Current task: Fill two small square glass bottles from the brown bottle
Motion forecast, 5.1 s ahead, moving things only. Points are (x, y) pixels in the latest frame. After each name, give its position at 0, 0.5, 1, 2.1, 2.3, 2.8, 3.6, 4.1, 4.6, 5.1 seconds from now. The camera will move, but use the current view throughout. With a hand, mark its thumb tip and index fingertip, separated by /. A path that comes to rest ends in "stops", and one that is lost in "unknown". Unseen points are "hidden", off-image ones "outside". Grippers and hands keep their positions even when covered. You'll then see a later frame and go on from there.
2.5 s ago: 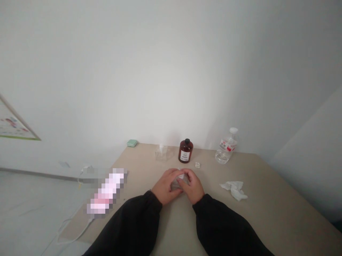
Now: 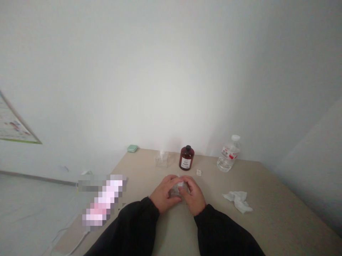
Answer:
right hand: (180, 187)/(179, 180) (180, 186)/(179, 181) (180, 187)/(179, 180) (180, 187)/(180, 180) (180, 186)/(179, 181) (181, 185)/(179, 180) (180, 185)/(182, 173) (180, 186)/(182, 175) stops

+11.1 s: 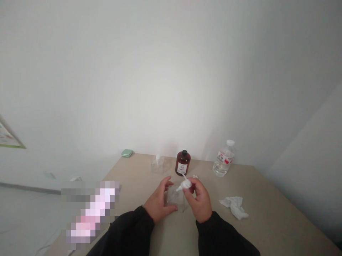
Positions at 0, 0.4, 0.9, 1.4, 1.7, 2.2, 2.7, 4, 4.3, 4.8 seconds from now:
white nozzle cap with tube: (186, 184) (205, 180) (207, 179) (205, 181) (205, 183) (205, 184) (205, 183) (203, 185) (206, 182) (206, 184)
right hand: (185, 187)/(185, 182) (204, 183)/(207, 178) (208, 182)/(208, 180) (207, 185)/(207, 182) (208, 187)/(207, 183) (207, 188)/(205, 184) (205, 187)/(207, 185) (201, 190)/(198, 179) (206, 185)/(203, 179) (204, 186)/(207, 179)

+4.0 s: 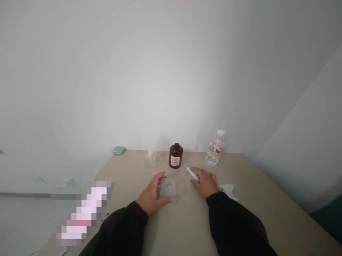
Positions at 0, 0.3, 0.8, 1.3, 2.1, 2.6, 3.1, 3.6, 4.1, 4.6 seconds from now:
brown bottle with white label: (175, 157) (175, 157) (175, 157) (175, 157) (175, 157) (175, 157) (179, 153) (176, 213) (172, 222) (172, 221)
black screw cap: (177, 146) (177, 146) (177, 146) (177, 146) (177, 146) (178, 145) (183, 139) (177, 204) (174, 214) (175, 215)
left hand: (168, 200)/(165, 173) (167, 199)/(164, 173) (168, 199)/(164, 173) (167, 200)/(164, 173) (170, 201)/(162, 171) (168, 200)/(160, 170) (167, 197)/(159, 168) (185, 237)/(165, 189) (182, 242)/(171, 202) (181, 240)/(171, 201)
right hand: (194, 180)/(191, 169) (199, 175)/(196, 170) (196, 176)/(199, 170) (190, 178)/(198, 169) (194, 168)/(196, 162) (174, 146)/(175, 146) (178, 141)/(180, 139) (172, 205)/(174, 199) (170, 219)/(174, 206) (174, 217)/(168, 208)

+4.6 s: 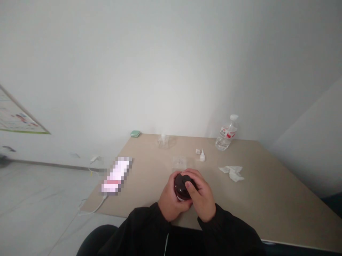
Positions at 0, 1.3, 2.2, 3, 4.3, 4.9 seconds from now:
small square clear glass bottle: (180, 164) (180, 164) (180, 164) (180, 164) (180, 164) (179, 172)
brown bottle with white label: (184, 188) (184, 188) (185, 187) (186, 188) (186, 191) (207, 178)
black screw cap: (186, 180) (188, 180) (206, 164) (206, 167) (204, 168) hidden
left hand: (191, 200)/(183, 173) (191, 201)/(183, 173) (191, 201)/(181, 173) (191, 202)/(181, 173) (178, 174)/(174, 151) (179, 182)/(175, 157)
right hand: (186, 181)/(181, 176) (189, 181)/(188, 168) (203, 165)/(204, 162) (205, 170)/(202, 167) (185, 203)/(191, 175) (205, 189)/(205, 160)

